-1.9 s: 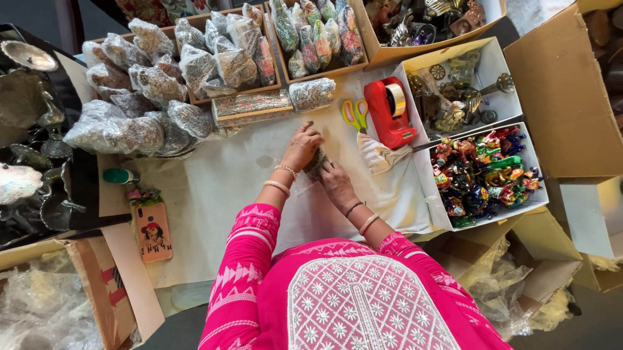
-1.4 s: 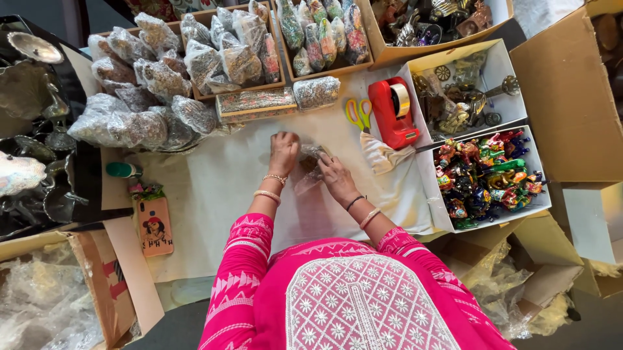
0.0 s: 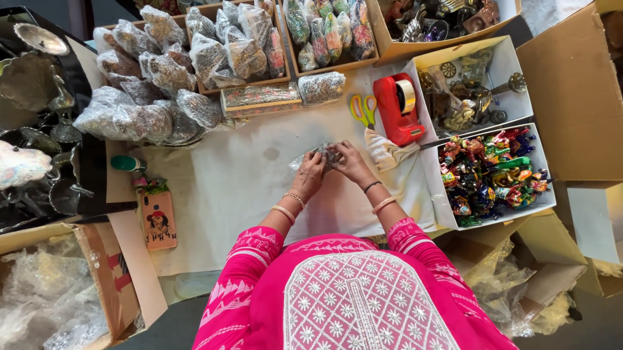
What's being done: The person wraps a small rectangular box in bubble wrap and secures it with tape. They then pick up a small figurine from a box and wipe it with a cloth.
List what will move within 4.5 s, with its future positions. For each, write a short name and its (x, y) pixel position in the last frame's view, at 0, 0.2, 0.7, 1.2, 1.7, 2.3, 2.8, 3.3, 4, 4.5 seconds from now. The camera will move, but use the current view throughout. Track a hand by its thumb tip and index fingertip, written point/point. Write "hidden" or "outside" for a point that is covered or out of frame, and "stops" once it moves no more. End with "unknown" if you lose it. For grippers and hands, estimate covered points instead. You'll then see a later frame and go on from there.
left hand: (321, 168)/(327, 158) (321, 169)/(326, 158) (311, 189)/(305, 156) (312, 177)/(307, 169) (303, 169)/(299, 160) (315, 158)/(311, 160) (323, 170)/(323, 159) (305, 166)/(308, 153) (319, 166)/(323, 150) (318, 166)/(323, 143)

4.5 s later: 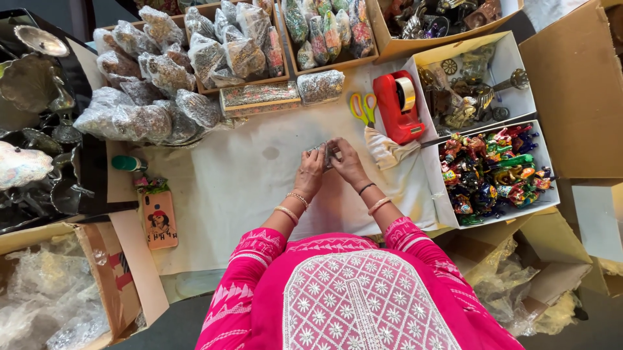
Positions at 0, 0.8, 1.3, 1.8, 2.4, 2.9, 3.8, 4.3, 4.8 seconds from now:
left hand: (318, 166)/(323, 143) (319, 168)/(320, 143) (318, 167)/(324, 155) (318, 169)/(324, 157) (318, 164)/(320, 150) (309, 162)/(311, 152) (317, 154)/(318, 151) (320, 164)/(323, 149) (319, 164)/(326, 151)
right hand: (332, 158)/(330, 140) (332, 158)/(324, 148) (334, 158)/(329, 153) (329, 157)/(327, 146) (326, 156)/(328, 146) (326, 158)/(327, 148) (326, 157)/(326, 151) (325, 156)/(328, 145) (332, 158)/(335, 143)

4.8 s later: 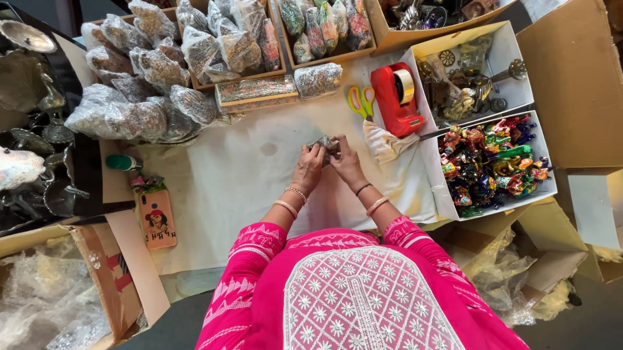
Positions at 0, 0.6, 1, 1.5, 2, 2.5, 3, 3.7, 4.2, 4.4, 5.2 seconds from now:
left hand: (316, 161)/(323, 148) (319, 162)/(327, 148) (319, 162)/(328, 154) (319, 164)/(329, 158) (324, 163)/(331, 159) (323, 161)/(331, 158) (322, 161)/(329, 158) (321, 162)/(328, 158) (318, 164)/(334, 157) (318, 165)/(335, 156) (321, 164)/(328, 158)
right hand: (329, 155)/(333, 139) (326, 151)/(329, 140) (330, 148)/(333, 136) (409, 122)/(407, 118) (419, 114)/(422, 112) (425, 119)/(431, 117) (423, 127)/(426, 126) (333, 148)/(337, 147) (328, 147)/(334, 141) (329, 149)/(334, 134) (336, 155)/(341, 145)

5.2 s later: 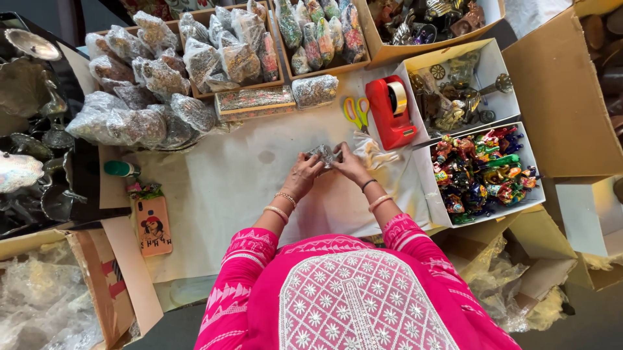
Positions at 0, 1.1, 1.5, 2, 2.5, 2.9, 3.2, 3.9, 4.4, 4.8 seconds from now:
small rectangular box in bubble wrap: (324, 157) (315, 156) (313, 156) (318, 157) (316, 157) (315, 159) (314, 158) (311, 157) (308, 157) (305, 157)
left hand: (316, 169)/(324, 163) (303, 162)/(306, 148) (313, 172)/(309, 156) (310, 175)/(311, 159) (309, 174)/(313, 162) (307, 174)/(308, 162) stops
right hand: (331, 161)/(336, 151) (313, 160)/(315, 154) (318, 160)/(314, 152) (398, 133)/(396, 127) (406, 124)/(410, 121) (411, 123)/(412, 122) (407, 133)/(413, 128) (394, 150)/(395, 152) (312, 155)/(317, 153) (307, 156)/(311, 151)

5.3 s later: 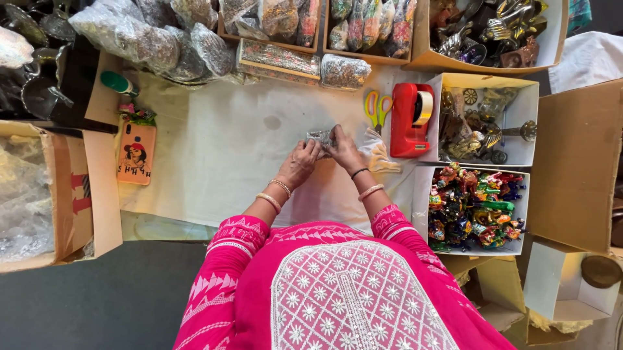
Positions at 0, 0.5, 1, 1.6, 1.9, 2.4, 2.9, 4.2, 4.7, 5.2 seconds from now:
small rectangular box in bubble wrap: (321, 142) (321, 140) (318, 144) (330, 142) (327, 145) (326, 142) (308, 134) outside outside outside
left hand: (310, 157)/(318, 146) (310, 158)/(316, 142) (307, 148)/(305, 130) (318, 143)/(321, 126) (319, 138)/(323, 128) (314, 136)/(319, 127) (298, 131)/(304, 123) (250, 0)/outside outside outside
right hand: (323, 145)/(333, 134) (323, 145)/(334, 137) (317, 168)/(321, 147) (345, 146)/(338, 136) (343, 144)/(335, 141) (344, 142)/(334, 139) (344, 143)/(343, 137) (342, 156)/(342, 144) stops

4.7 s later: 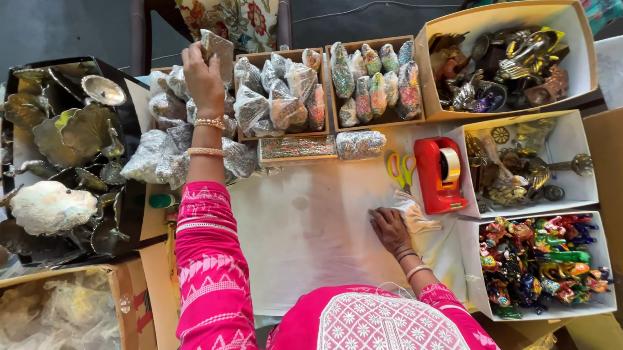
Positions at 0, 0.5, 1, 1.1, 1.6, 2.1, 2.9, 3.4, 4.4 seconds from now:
small rectangular box in bubble wrap: (218, 54) (215, 71) (216, 72) (216, 71) (218, 75) (218, 75) hidden hidden hidden
small white cloth: (415, 214) (415, 214) (415, 214) (415, 214) (415, 214) (415, 214) (410, 207) (387, 244) (332, 240)
small painted figurine: hidden hidden hidden hidden hidden hidden hidden (611, 288) (590, 275)
left hand: (214, 55)/(206, 47) (222, 78)/(213, 74) (223, 87)/(208, 74) (225, 87)/(208, 77) (207, 78)/(196, 72) (327, 255)/(325, 237) (261, 267)/(241, 255) (380, 257)/(384, 246) (323, 211)/(317, 214)
right hand: (372, 222)/(371, 211) (372, 222)/(370, 210) (372, 221)/(370, 210) (372, 222)/(370, 211) (373, 222)/(372, 211) (371, 221)/(370, 210) (418, 208)/(413, 200) (387, 256)/(385, 249) (557, 261)/(556, 259)

